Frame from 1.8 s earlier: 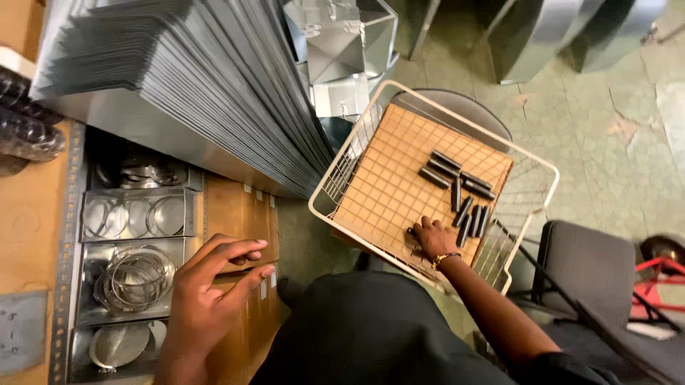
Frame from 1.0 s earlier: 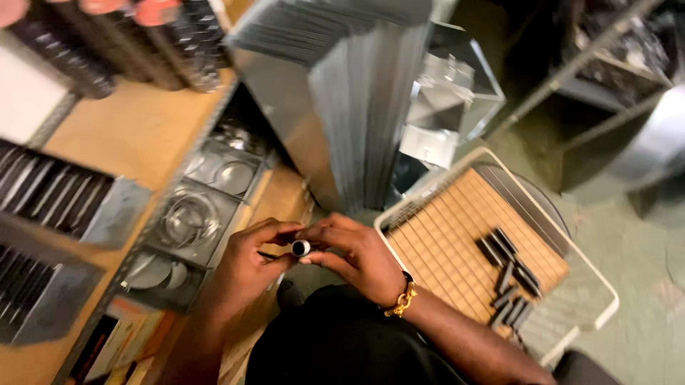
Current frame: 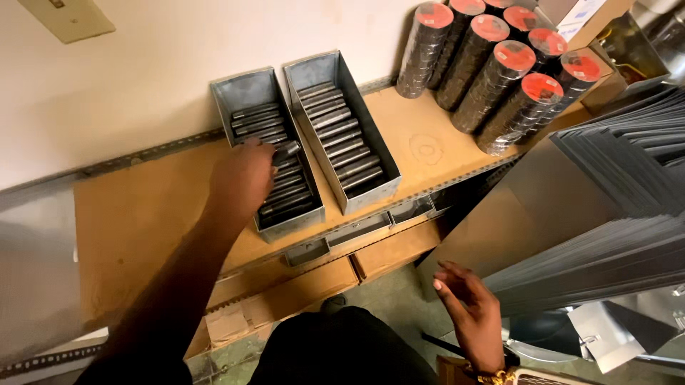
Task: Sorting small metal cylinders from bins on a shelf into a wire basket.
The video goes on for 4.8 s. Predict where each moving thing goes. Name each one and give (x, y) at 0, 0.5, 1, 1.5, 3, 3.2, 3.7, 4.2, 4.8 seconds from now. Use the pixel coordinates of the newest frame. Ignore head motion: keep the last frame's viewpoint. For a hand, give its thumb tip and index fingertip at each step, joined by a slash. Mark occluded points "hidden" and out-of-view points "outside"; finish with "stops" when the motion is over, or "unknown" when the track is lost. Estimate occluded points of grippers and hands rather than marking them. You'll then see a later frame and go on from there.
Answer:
small dark metal cylinder: hidden hidden hidden outside (493, 353) (396, 269) (269, 149) hidden hidden
left hand: (270, 172)/(265, 166) (256, 162)/(265, 162) (385, 213)/(389, 207) (539, 383)/(549, 380) (482, 370)/(514, 330) (402, 289)/(399, 256) (262, 163)/(262, 147) (259, 160)/(260, 151) (450, 232)/(450, 221)
right hand: (437, 285)/(439, 266) (456, 299)/(458, 283) outside/(534, 383) outside (478, 370)/(495, 336) (464, 327)/(475, 297) (460, 279)/(461, 267) (486, 299)/(485, 288) outside

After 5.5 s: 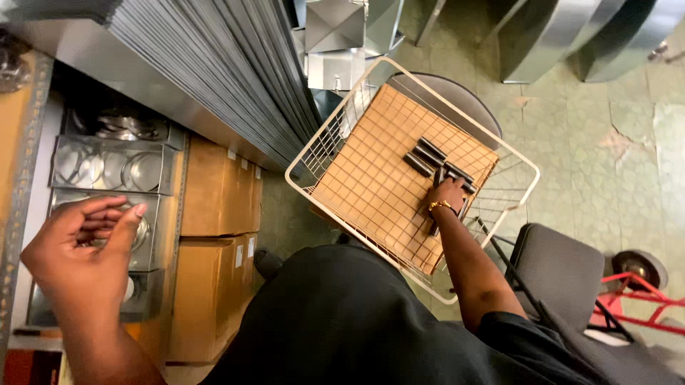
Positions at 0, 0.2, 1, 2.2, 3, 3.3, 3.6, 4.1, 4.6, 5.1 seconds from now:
small dark metal cylinder: (439, 178) (437, 177) (77, 316) outside hidden hidden hidden hidden hidden hidden
small dark metal cylinder: (417, 165) (417, 165) (417, 165) (417, 165) (417, 165) (417, 165) (417, 165) (412, 159) (233, 184) outside
left hand: (140, 205)/(121, 197) (146, 218)/(131, 212) (103, 309)/(68, 289) outside outside (11, 242)/outside (109, 235)/(84, 214) (129, 239)/(103, 223) (110, 238)/(80, 209) outside
right hand: (438, 191)/(446, 188) (434, 185)/(447, 188) (139, 274)/(125, 257) (65, 276)/(44, 261) (224, 208)/(227, 195) (358, 175)/(365, 180) (400, 168)/(429, 167) (426, 165)/(426, 164) (233, 198)/(252, 192) (56, 291)/(22, 264)

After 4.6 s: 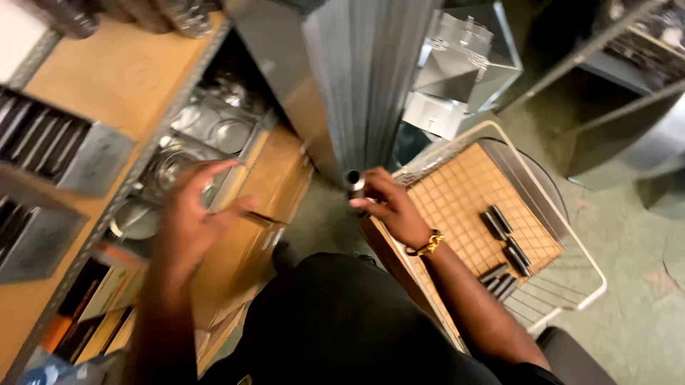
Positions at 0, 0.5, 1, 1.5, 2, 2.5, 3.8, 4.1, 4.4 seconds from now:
small dark metal cylinder: (355, 189) (171, 212) outside (41, 107) hidden hidden hidden hidden hidden
small dark metal cylinder: (492, 226) (492, 226) (492, 226) (492, 226) (492, 226) (482, 211) (169, 205) outside outside
left hand: (256, 198)/(240, 165) (176, 233)/(153, 199) (10, 116)/outside (35, 123)/(16, 106) unknown
right hand: (352, 202)/(367, 203) (205, 226)/(191, 193) (260, 201)/(254, 181) (322, 192)/(320, 188) (432, 204)/(435, 210) (482, 225)/(487, 214) (198, 206)/(190, 187) (197, 152)/(182, 119) (251, 157)/(253, 130)

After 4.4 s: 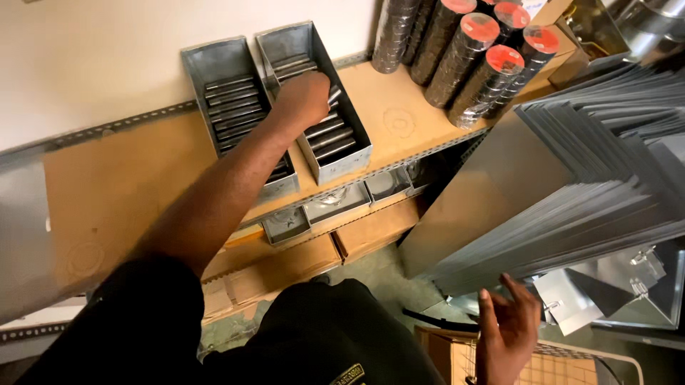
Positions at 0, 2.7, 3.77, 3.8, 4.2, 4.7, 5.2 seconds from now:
small dark metal cylinder: (332, 96) (295, 52) hidden hidden hidden hidden hidden
left hand: (324, 104)/(320, 106) (303, 56)/(300, 22) (270, 151)/(285, 146) (271, 150)/(287, 143) (272, 151)/(273, 154) (264, 147)/(260, 141) (343, 140)/(338, 143)
right hand: (483, 295)/(503, 278) (475, 290)/(468, 297) (441, 261)/(444, 254) (442, 262)/(445, 255) (452, 271)/(453, 264) (461, 280)/(463, 272) (465, 285)/(467, 279)

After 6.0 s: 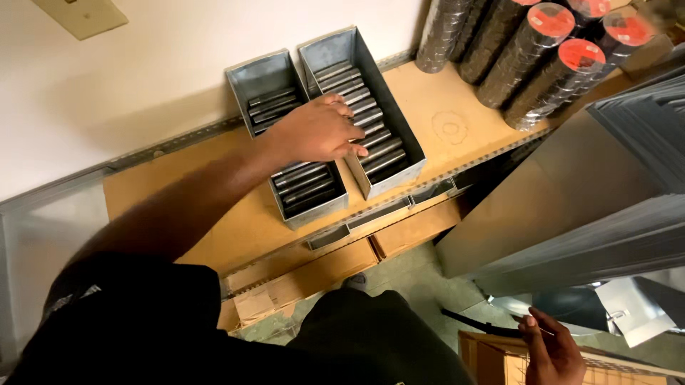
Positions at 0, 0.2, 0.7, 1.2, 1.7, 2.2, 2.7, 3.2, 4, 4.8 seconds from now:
small dark metal cylinder: hidden hidden outside outside outside outside outside (412, 202) (364, 113) hidden
left hand: (364, 157)/(357, 141) (375, 158)/(367, 150) (506, 356)/(521, 343) outside outside outside outside (424, 220)/(413, 206) (333, 117)/(349, 119) (540, 383)/(566, 365)
right hand: (529, 318)/(532, 310) (536, 326)/(536, 318) outside outside outside outside outside outside (533, 360)/(552, 338) outside

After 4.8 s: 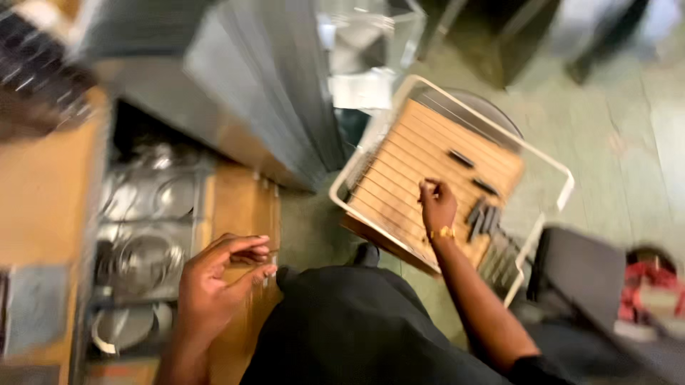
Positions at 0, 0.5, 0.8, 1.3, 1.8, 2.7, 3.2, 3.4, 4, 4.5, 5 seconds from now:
small dark metal cylinder: (461, 159) (456, 158) (452, 159) (444, 156) (330, 235) outside hidden hidden hidden hidden hidden
small dark metal cylinder: (475, 211) (475, 211) (475, 211) (475, 211) (475, 211) (475, 211) (475, 211) (475, 211) (475, 211) (467, 204) (458, 198)
left hand: (276, 269)/(268, 242) (319, 242)/(315, 216) (327, 239)/(326, 218) (333, 234)/(331, 214) (327, 254)/(293, 201) outside outside outside (179, 263)/(166, 258) (280, 246)/(272, 240) (304, 223)/(295, 215)
right hand: (423, 182)/(425, 181) (452, 166)/(458, 160) (461, 163)/(458, 162) (438, 160)/(444, 155) (333, 246)/(325, 218) (202, 284)/(173, 256) (223, 248)/(207, 228) (227, 250)/(218, 232) (414, 206)/(420, 209) (469, 206)/(484, 205) (449, 197)/(458, 197)

